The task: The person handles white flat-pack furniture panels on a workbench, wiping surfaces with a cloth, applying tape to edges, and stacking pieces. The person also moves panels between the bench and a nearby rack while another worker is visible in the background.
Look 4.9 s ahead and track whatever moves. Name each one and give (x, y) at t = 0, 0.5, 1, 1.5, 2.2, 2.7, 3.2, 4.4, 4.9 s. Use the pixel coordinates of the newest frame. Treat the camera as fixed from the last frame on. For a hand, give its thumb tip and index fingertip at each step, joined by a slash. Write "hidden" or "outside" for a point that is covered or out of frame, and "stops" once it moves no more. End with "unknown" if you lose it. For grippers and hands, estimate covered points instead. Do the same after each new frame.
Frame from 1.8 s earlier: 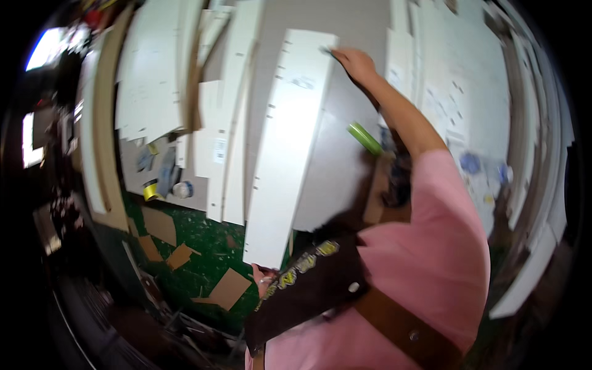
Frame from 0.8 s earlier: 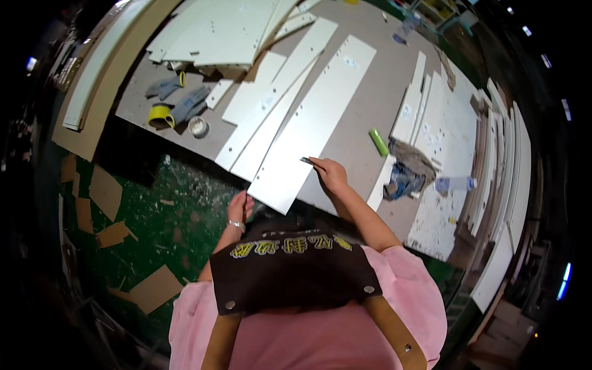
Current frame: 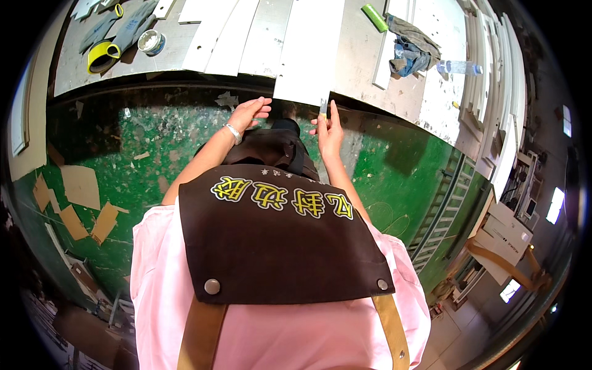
wide white drilled panel: (310, 46) (310, 46) outside (410, 65) (335, 31) outside (294, 14) outside outside
yellow utility knife: (323, 109) (259, 98) (352, 149) (409, 188) (435, 49) outside outside (318, 15) (341, 25)
left hand: (260, 98)/(267, 101) (232, 101)/(240, 103) (310, 93)/(307, 100) (364, 38)/(374, 48) (131, 153)/(133, 127) (215, 199)/(218, 184) (209, 176)/(215, 171) (273, 85)/(273, 84) (223, 125)/(223, 120)
right hand: (321, 117)/(331, 102) (266, 108)/(267, 91) (346, 118)/(343, 118) (410, 170)/(400, 164) (426, 48)/(423, 48) outside outside (325, 19)/(317, 11) (340, 27)/(343, 14)

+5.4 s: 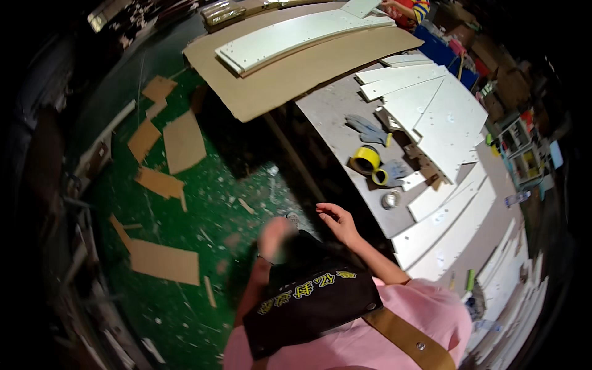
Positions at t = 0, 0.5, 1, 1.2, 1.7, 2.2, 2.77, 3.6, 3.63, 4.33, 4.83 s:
left hand: (283, 227)/(282, 220) (195, 206)/(196, 203) (176, 137)/(177, 135) (197, 85)/(198, 80) (225, 61)/(226, 56) (228, 61)/(229, 58) (228, 56)/(227, 51) (365, 204)/(376, 203) (365, 205)/(375, 205) (388, 245)/(392, 243) (398, 256)/(400, 253)
right hand: (322, 215)/(319, 206) (244, 119)/(245, 116) (251, 81)/(261, 80) (251, 79)/(264, 80) (247, 70)/(267, 73) (247, 73)/(269, 74) (268, 225)/(278, 229) (381, 299)/(388, 301) (383, 298)/(390, 300) (442, 305)/(451, 309) (459, 298)/(453, 289)

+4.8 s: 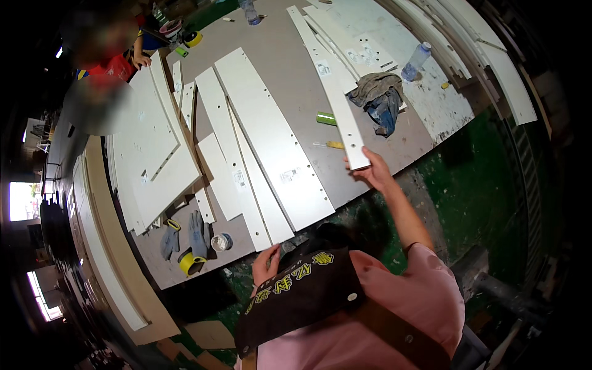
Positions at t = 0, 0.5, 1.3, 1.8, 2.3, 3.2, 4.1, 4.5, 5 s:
narrow white drilled strip: (328, 83) (281, 157) (319, 139) (317, 93) (317, 93) (317, 93) (317, 93) (311, 67) (289, 76)
white slat with label and holes: (231, 162) (231, 162) (231, 162) (231, 162) (236, 172) (187, 207) (195, 195) (221, 165) (213, 198)
left hand: (277, 254)/(276, 246) (278, 244)/(275, 235) (271, 246)/(249, 239) (273, 244)/(251, 238) (273, 246)/(272, 246) (225, 269)/(227, 262) (235, 264)/(237, 255) (256, 237)/(259, 235) (266, 249)/(264, 241)
right hand: (364, 147)/(349, 151) (284, 248)/(282, 251) (359, 193)/(358, 190) (347, 173)/(347, 166) (268, 216)/(272, 210) (204, 241)/(203, 228) (221, 233)/(222, 219) (358, 148)/(364, 133) (329, 152)/(331, 146)

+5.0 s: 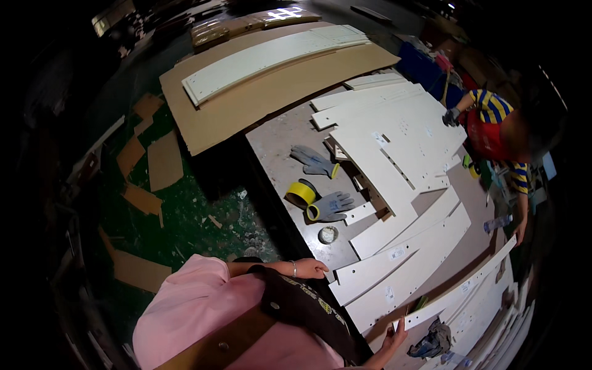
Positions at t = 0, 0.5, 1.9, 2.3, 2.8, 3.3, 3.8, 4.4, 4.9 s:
narrow white drilled strip: (462, 288) (359, 191) (237, 49) (240, 52) (239, 49) (238, 47) (240, 46) (254, 38) (264, 22)
left hand: (323, 275)/(328, 270) (269, 208)/(278, 202) (220, 65)/(224, 64) (222, 68)/(226, 66) (214, 75)/(220, 76) (213, 73)/(219, 73) (214, 74)/(220, 76) (218, 64)/(225, 70) (218, 70)/(224, 72)
right hand: (403, 320)/(404, 319) (305, 222)/(312, 222) (222, 123)/(230, 123) (215, 120)/(222, 121) (216, 103)/(225, 106) stops

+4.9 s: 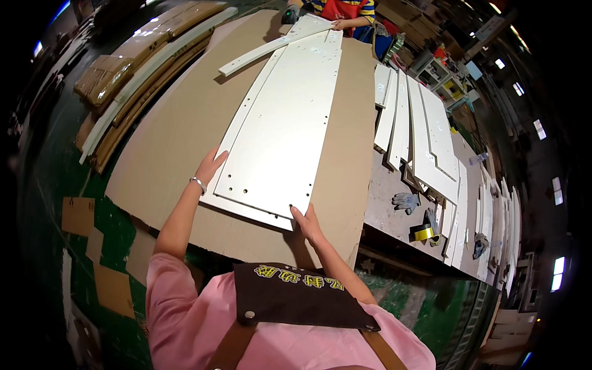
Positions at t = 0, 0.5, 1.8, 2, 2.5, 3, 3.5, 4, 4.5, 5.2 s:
narrow white drilled strip: (276, 44) (276, 44) (248, 98) (247, 97) (266, 79) stops
left hand: (226, 152)/(222, 146) (223, 148)/(220, 144) (228, 154)/(219, 136) (223, 154)/(219, 145) (217, 151)/(209, 141) (257, 170)/(243, 152) (250, 169)/(239, 150) (313, 188)/(305, 170) (421, 231)/(421, 219) (425, 241)/(425, 231)
right hand: (294, 208)/(297, 201) (295, 207)/(298, 201) (294, 208)/(298, 200) (289, 209)/(291, 203) (279, 209)/(282, 199) (381, 213)/(377, 206) (426, 224)/(424, 221) (440, 241)/(445, 238) (436, 252)/(447, 247) (437, 252)/(447, 247)

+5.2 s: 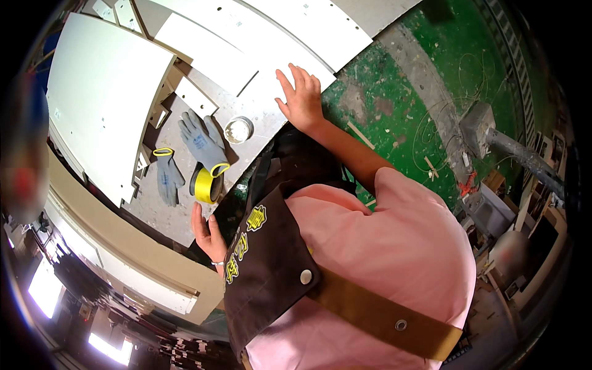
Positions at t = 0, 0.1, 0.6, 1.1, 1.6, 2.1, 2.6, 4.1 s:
left hand: (211, 217)/(198, 207) (212, 216)/(199, 205) (217, 211)/(206, 199) (217, 209)/(207, 198) (216, 202)/(205, 193) (212, 207)/(202, 198) (211, 228)/(201, 222) (268, 189)/(264, 176)

